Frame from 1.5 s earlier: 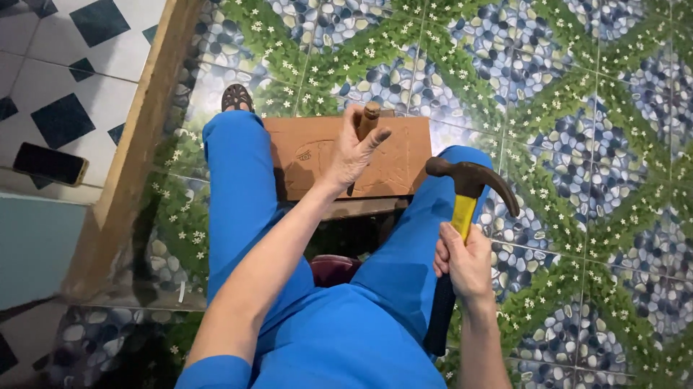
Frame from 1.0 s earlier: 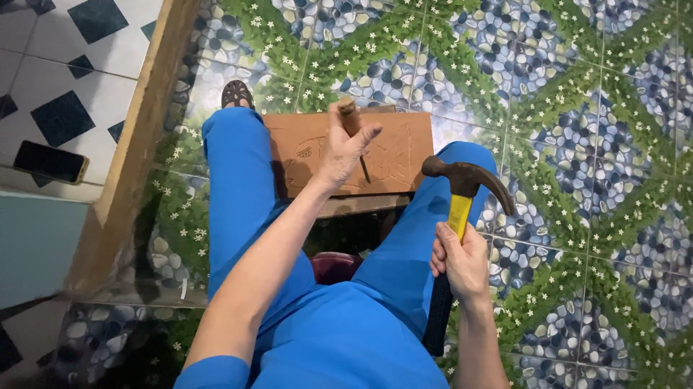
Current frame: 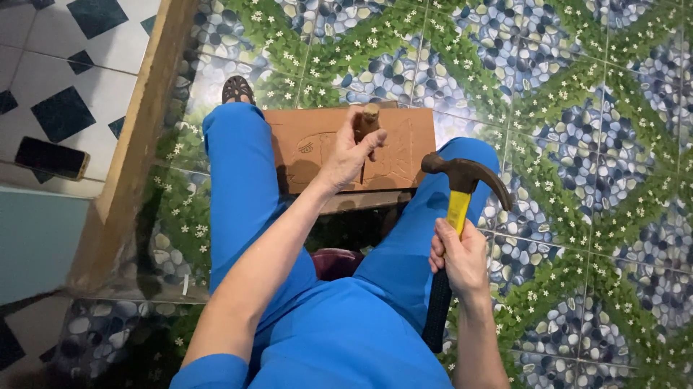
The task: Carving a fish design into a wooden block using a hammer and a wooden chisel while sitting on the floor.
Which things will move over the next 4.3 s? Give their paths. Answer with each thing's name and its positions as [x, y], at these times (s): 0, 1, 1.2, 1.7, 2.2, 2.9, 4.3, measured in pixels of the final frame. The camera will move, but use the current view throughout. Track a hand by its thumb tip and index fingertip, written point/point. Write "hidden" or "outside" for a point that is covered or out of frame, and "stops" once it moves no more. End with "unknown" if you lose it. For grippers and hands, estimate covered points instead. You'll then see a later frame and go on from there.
claw hammer with yellow and black handle: [458, 211] [454, 209] [454, 202] [450, 135] [452, 119] [457, 158] [453, 185]
wooden-handled chisel: [366, 136] [364, 141] [370, 146] [376, 141] [375, 140] [352, 125] [375, 147]
left hand: [385, 131]/[378, 120] [391, 137]/[382, 131] [399, 147]/[391, 136] [401, 140]/[389, 135] [400, 140]/[389, 137] [369, 105]/[356, 108] [403, 148]/[391, 144]
right hand: [440, 217]/[437, 232] [438, 216]/[434, 232] [438, 210]/[436, 228] [430, 156]/[447, 166] [438, 137]/[449, 154] [440, 165]/[445, 181] [439, 191]/[439, 209]

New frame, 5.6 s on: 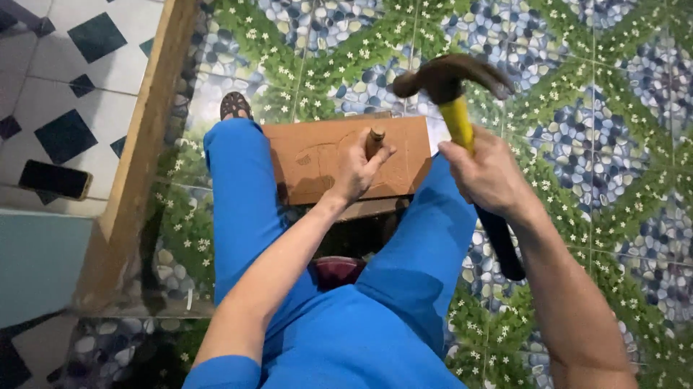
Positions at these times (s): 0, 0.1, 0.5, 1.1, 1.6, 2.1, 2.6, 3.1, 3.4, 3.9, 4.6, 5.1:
claw hammer with yellow and black handle: [460, 130] [444, 137] [446, 130] [445, 153] [458, 194] [462, 215] [469, 223] [470, 224] [471, 223] [474, 220] [481, 208] [480, 247]
wooden-handled chisel: [369, 151] [372, 148] [372, 138] [359, 140] [375, 157] [344, 138] [402, 226] [388, 214] [388, 221] [391, 220] [387, 209] [394, 197]
left hand: [400, 146]/[392, 146] [398, 151]/[384, 144] [399, 137]/[389, 129] [381, 122]/[368, 121] [390, 157]/[391, 135] [362, 133]/[357, 119] [411, 232]/[420, 231] [403, 217]/[406, 220] [405, 228]/[408, 221] [406, 225]/[409, 222] [400, 211]/[405, 211] [409, 197]/[411, 193]
right hand: [439, 142]/[452, 170] [439, 155]/[452, 167] [437, 144]/[447, 159] [433, 164]/[442, 181] [446, 202]/[448, 219] [449, 223]/[446, 235] [453, 232]/[453, 245] [456, 234]/[454, 246] [456, 232]/[455, 245] [458, 229]/[457, 241] [465, 216]/[465, 229] [460, 257]/[467, 276]

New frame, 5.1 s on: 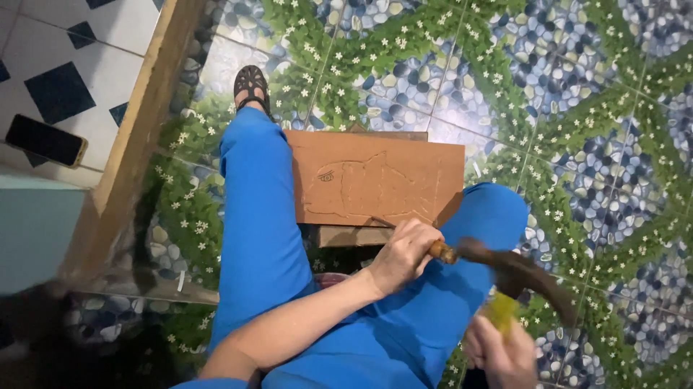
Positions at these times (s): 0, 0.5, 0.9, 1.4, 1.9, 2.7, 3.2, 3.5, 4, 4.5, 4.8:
claw hammer with yellow and black handle: [501, 311] [511, 305] [525, 302] [525, 298] [514, 292] [515, 290] [505, 284] [503, 288] [502, 300] [495, 294] [465, 239]
wooden-handled chisel: [419, 240] [428, 233] [422, 229] [418, 226] [419, 226] [427, 236] [393, 177] [393, 182] [389, 199] [392, 201] [393, 195]
left hand: [434, 243]/[439, 242] [442, 231]/[448, 232] [430, 234]/[438, 230] [423, 234]/[435, 228] [430, 231]/[435, 227] [447, 249]/[447, 236] [414, 173]/[413, 166] [414, 183]/[410, 177] [415, 201]/[398, 200] [418, 207]/[407, 206] [419, 202]/[412, 202]
right hand: [478, 316]/[482, 339] [491, 311]/[482, 322] [502, 301]/[493, 311] [502, 292]/[497, 315] [493, 293]/[489, 302] [496, 290]/[488, 303] [486, 287]/[477, 297] [482, 290]/[475, 301] [481, 302]/[477, 311] [472, 298]/[468, 306] [443, 248]/[459, 264]

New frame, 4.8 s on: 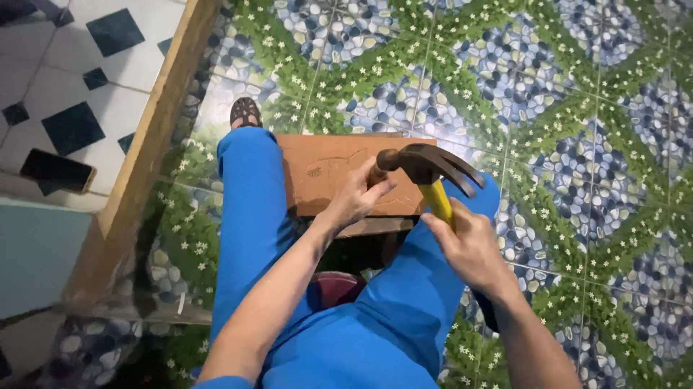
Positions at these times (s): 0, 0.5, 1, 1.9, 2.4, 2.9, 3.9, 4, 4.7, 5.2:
claw hammer with yellow and black handle: [440, 205] [458, 217] [450, 225] [444, 205] [437, 187] [462, 223] [458, 205] [443, 201] [463, 223] [448, 227]
wooden-handled chisel: [374, 177] [355, 166] [364, 169] [376, 180] [378, 168] [372, 164] [379, 178] [382, 175] [368, 165] [373, 173]
left hand: [397, 180]/[391, 181] [376, 157]/[370, 164] [392, 167]/[384, 169] [403, 181]/[396, 182] [403, 169]/[396, 165] [396, 162]/[389, 163] [402, 184]/[396, 180] [404, 183]/[400, 180] [391, 163]/[383, 164] [394, 175]/[388, 172]
right hand: [420, 215]/[438, 231] [439, 221]/[448, 261] [435, 232]/[436, 255] [421, 221]/[436, 240] [425, 204]/[438, 215] [446, 229]/[444, 246] [436, 211]/[445, 250] [427, 212]/[440, 227] [448, 231]/[446, 249] [431, 236]/[435, 257]

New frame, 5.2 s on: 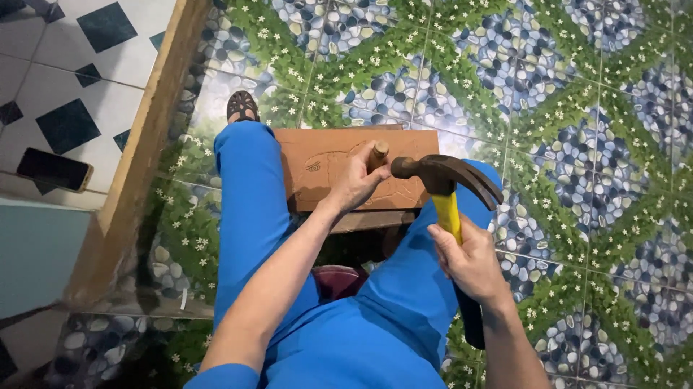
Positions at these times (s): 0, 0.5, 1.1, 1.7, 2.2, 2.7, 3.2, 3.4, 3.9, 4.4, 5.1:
claw hammer with yellow and black handle: [448, 217] [447, 207] [444, 211] [440, 206] [454, 219] [455, 215] [446, 202] [456, 196] [450, 199] [455, 217] [451, 195]
right hand: [432, 227]/[436, 248] [430, 212]/[437, 244] [427, 214]/[435, 242] [424, 215]/[432, 237] [439, 224]/[440, 250] [438, 223]/[440, 249] [423, 211]/[439, 238] [433, 202]/[446, 241] [433, 210]/[446, 244] [442, 226]/[444, 247] [435, 209]/[440, 231]

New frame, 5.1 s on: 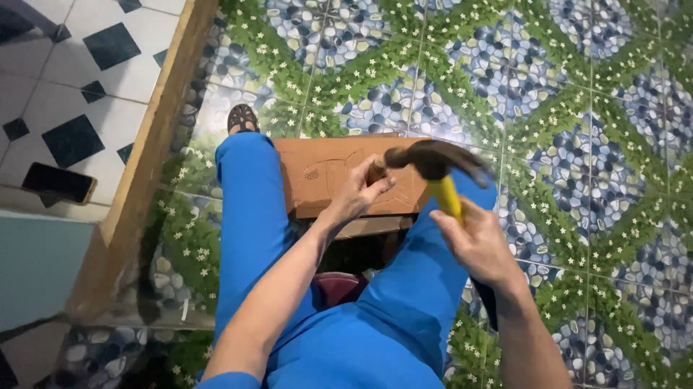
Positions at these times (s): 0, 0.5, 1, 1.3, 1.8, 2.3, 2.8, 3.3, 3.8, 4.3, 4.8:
claw hammer with yellow and black handle: [447, 200] [441, 202] [458, 220] [455, 220] [451, 206] [449, 191] [483, 241] [486, 255] [487, 256] [490, 256] [502, 258]
wooden-handled chisel: [371, 177] [371, 173] [372, 174] [373, 176] [380, 180] [381, 172] [391, 184] [421, 235] [419, 232] stops
left hand: [398, 179]/[391, 179] [398, 174]/[391, 169] [398, 174]/[390, 173] [399, 177]/[391, 179] [405, 182]/[397, 181] [406, 173]/[398, 172] [408, 187]/[415, 173] [435, 245]/[445, 245] [440, 246]/[448, 227] [452, 258]/[445, 236] [444, 235]/[447, 235]
right hand: [432, 213]/[438, 236] [423, 219]/[436, 232] [443, 229]/[447, 253] [442, 230]/[443, 251] [431, 213]/[439, 241] [432, 199]/[439, 222] [464, 249]/[466, 262] [469, 262]/[468, 275] [470, 263]/[469, 274] [474, 263]/[472, 273] [485, 264]/[481, 273]

